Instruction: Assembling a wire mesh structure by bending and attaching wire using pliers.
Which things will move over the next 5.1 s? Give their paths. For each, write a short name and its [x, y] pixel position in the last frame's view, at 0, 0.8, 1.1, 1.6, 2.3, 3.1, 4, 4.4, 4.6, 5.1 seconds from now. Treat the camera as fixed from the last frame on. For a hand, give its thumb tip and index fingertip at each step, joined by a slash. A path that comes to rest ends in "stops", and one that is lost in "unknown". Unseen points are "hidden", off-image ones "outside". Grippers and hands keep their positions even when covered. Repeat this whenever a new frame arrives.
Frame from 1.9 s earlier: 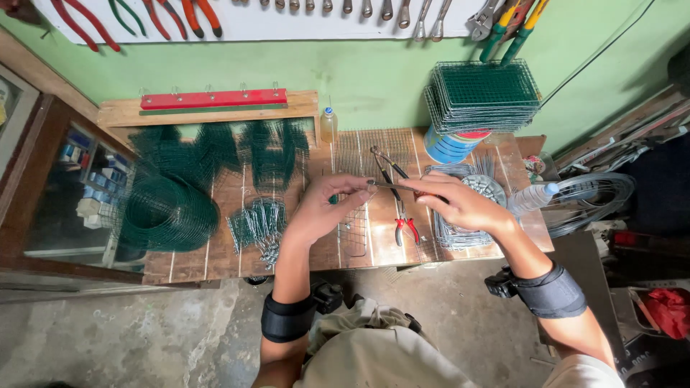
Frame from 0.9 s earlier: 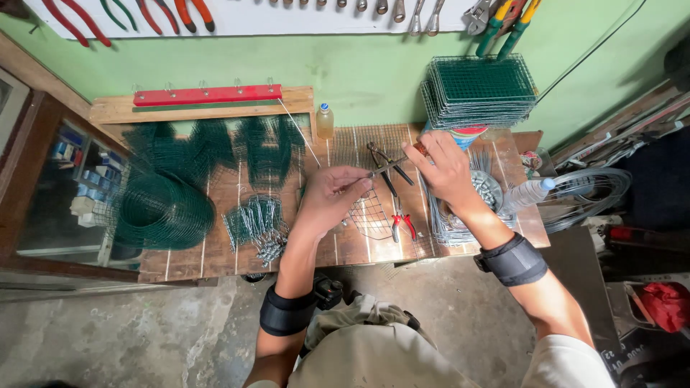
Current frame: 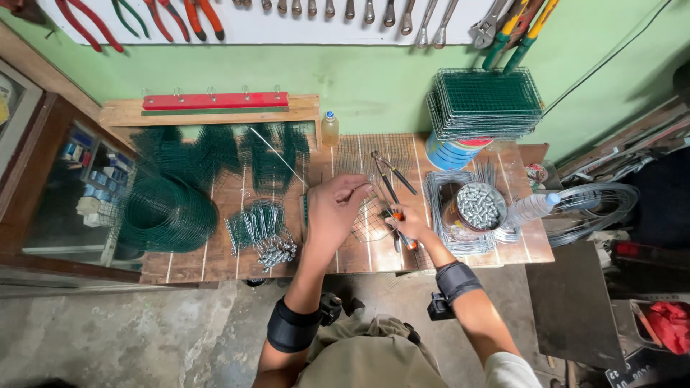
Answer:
orange and black screwdriver: [397, 216] [361, 217] stops
red-handled needle-nose pliers: [401, 233] [401, 233] [401, 233] [401, 233] [397, 220] [403, 207] [284, 145] [262, 142] [255, 142] [235, 146]
wire mesh panel with long bent wire: [363, 213] [354, 195] [355, 193] [354, 194] [336, 177] [302, 165] [286, 163] [283, 168] [280, 169] [269, 173]
left hand: [369, 187]/[364, 180] [362, 190]/[371, 181] [367, 191]/[372, 179] [348, 190]/[349, 172] [341, 187]/[328, 164] [304, 174]/[291, 150] [292, 167]/[282, 144] [286, 171]/[278, 146] [281, 172]/[272, 145] [268, 169]/[261, 144]
right hand: [387, 220]/[389, 207] [381, 189]/[370, 188] [385, 182]/[375, 178] [392, 183]/[382, 181] [394, 238]/[405, 220] [398, 214]/[397, 212] [324, 176]/[330, 161] [314, 174]/[332, 172] [307, 173]/[326, 172] [308, 175]/[314, 167]

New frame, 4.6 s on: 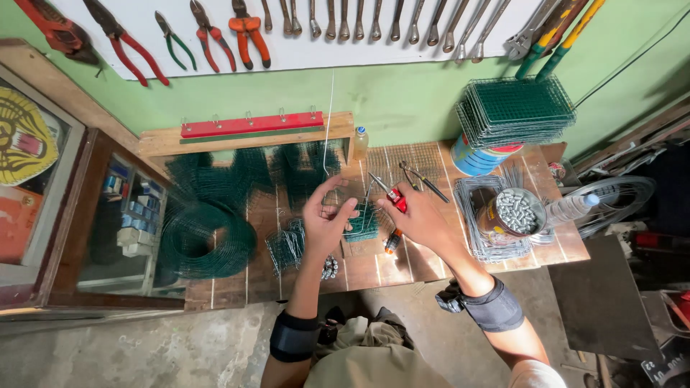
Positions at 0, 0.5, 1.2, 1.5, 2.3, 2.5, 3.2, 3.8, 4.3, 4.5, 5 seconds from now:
red-handled needle-nose pliers: [394, 196] [377, 198] [378, 197] [377, 197] [392, 180] [394, 179] [431, 231] [443, 229] [429, 218] [438, 229] [438, 229]
wire mesh panel with long bent wire: [350, 199] [339, 204] [337, 201] [336, 198] [344, 198] [346, 197] [364, 183] [406, 183] [401, 182] [388, 187] [349, 198]
left hand: [352, 203]/[340, 176] [340, 200]/[329, 176] [339, 201]/[328, 174] [336, 198]/[322, 172] [345, 204]/[335, 177] [348, 206]/[332, 168] [375, 193]/[331, 150] [400, 171]/[377, 145] [398, 172]/[375, 149] [384, 176]/[360, 153] [342, 182]/[320, 159]
right hand: [380, 203]/[394, 200] [377, 204]/[383, 195] [369, 204]/[381, 202] [369, 204]/[373, 195] [372, 184]/[381, 174] [375, 185]/[384, 173] [424, 237]/[425, 239] [446, 233]/[446, 226] [420, 234]/[433, 215] [405, 234]/[415, 207] [386, 249]/[394, 239]

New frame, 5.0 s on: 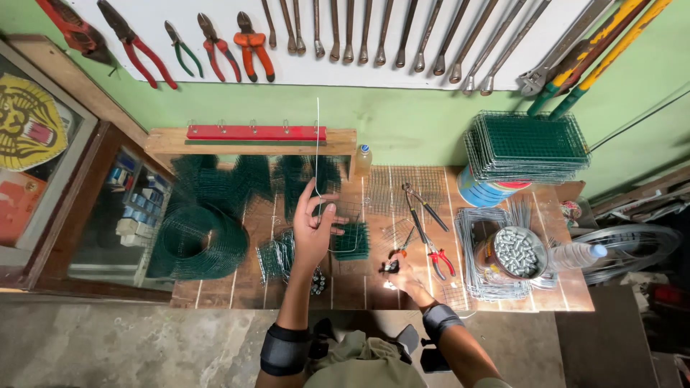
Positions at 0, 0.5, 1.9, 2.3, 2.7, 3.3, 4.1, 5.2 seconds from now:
orange and black screwdriver: [398, 255] [427, 251] [364, 227] [390, 230] [411, 233] [413, 233] [399, 243] [423, 222]
wire mesh panel with long bent wire: [337, 222] [304, 228] [328, 246] [350, 248] [366, 250] [367, 248] [359, 232] [360, 233]
left hand: [331, 206]/[314, 179] [301, 207]/[292, 180] [314, 224]/[313, 194] [336, 228]/[332, 196] [353, 229]/[347, 196] [356, 232]/[351, 200] [341, 217]/[347, 208] [331, 211]/[338, 205]
right hand: [381, 272]/[391, 263] [426, 260]/[429, 248] [376, 250]/[377, 221] [402, 252]/[401, 224] [421, 256]/[418, 227] [422, 254]/[422, 226] [414, 265]/[404, 238] [418, 243]/[424, 229]

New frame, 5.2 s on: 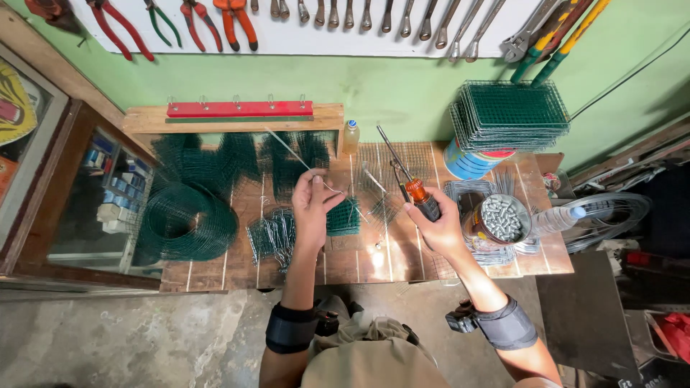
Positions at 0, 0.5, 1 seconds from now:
orange and black screwdriver: [412, 184] [382, 198] [395, 198]
wire mesh panel with long bent wire: [350, 199] [351, 224] [361, 218]
left hand: [320, 178]/[327, 173] [336, 184]/[337, 174] [347, 192]/[341, 172]
right hand: [408, 207]/[413, 193] [373, 234]/[375, 208] [403, 211]/[399, 207]

